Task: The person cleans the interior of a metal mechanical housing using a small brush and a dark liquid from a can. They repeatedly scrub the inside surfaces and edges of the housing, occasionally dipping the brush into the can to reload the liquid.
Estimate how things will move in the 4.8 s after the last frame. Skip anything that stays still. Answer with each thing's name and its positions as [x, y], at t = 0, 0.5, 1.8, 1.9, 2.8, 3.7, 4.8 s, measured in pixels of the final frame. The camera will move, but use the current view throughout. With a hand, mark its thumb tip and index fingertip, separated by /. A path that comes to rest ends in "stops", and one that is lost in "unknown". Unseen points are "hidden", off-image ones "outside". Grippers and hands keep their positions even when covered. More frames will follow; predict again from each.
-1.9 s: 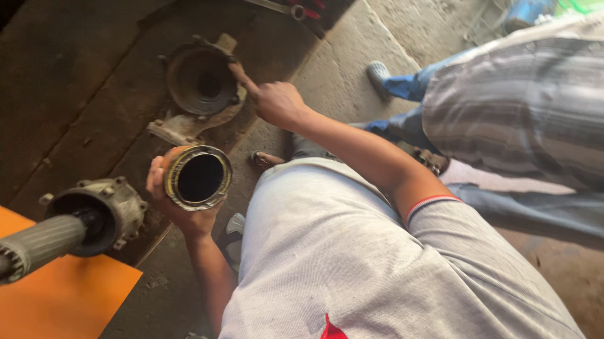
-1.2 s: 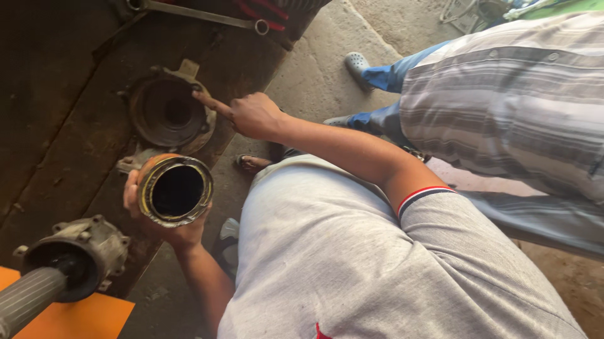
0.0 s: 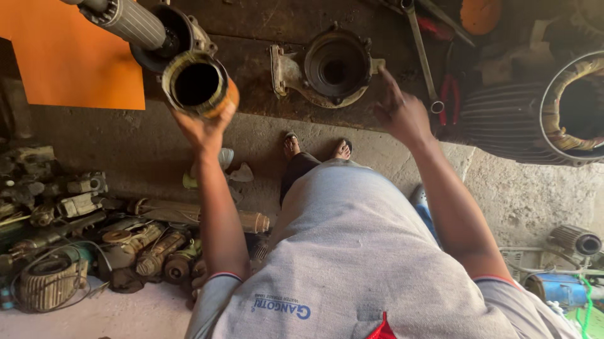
open orange tin can: [201, 87] [246, 133] [202, 104] [202, 99] outside outside outside
left hand: [230, 109]/[171, 80] [267, 149]/[231, 124] [222, 129]/[193, 93] [223, 115]/[202, 82] outside [230, 78]/[205, 48] [268, 29]/[247, 15]
right hand: [376, 106]/[384, 65] [380, 89]/[374, 55] [309, 71]/[288, 56] [289, 77]/[285, 48] [336, 102]/[338, 76] [352, 50]/[362, 28] [384, 63]/[380, 44]

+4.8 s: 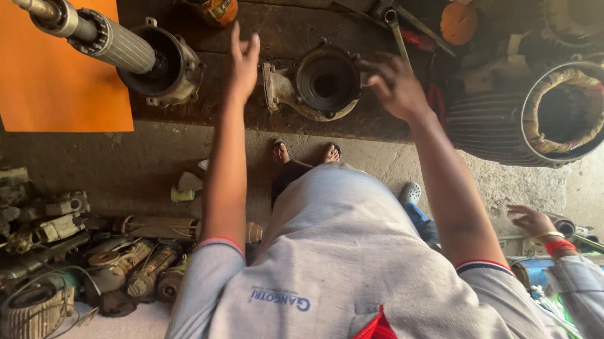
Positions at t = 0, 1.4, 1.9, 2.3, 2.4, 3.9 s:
orange paper sheet: [59, 73] outside [93, 39] [271, 31] [284, 30] [314, 52]
left hand: [255, 40]/[233, 25] outside [93, 27]/outside unknown
right hand: [368, 78]/[365, 59] [347, 126]/[362, 106] [435, 160]/[432, 109] [440, 158]/[431, 135] [433, 153]/[428, 132] [382, 112]/[368, 101]

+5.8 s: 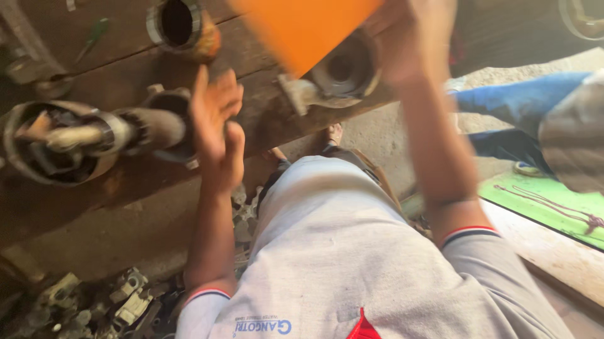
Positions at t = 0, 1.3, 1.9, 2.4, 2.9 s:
orange paper sheet: [304, 26] hidden [375, 30] [379, 47] [371, 39]
metal hammer: hidden hidden outside [463, 39] [455, 56]

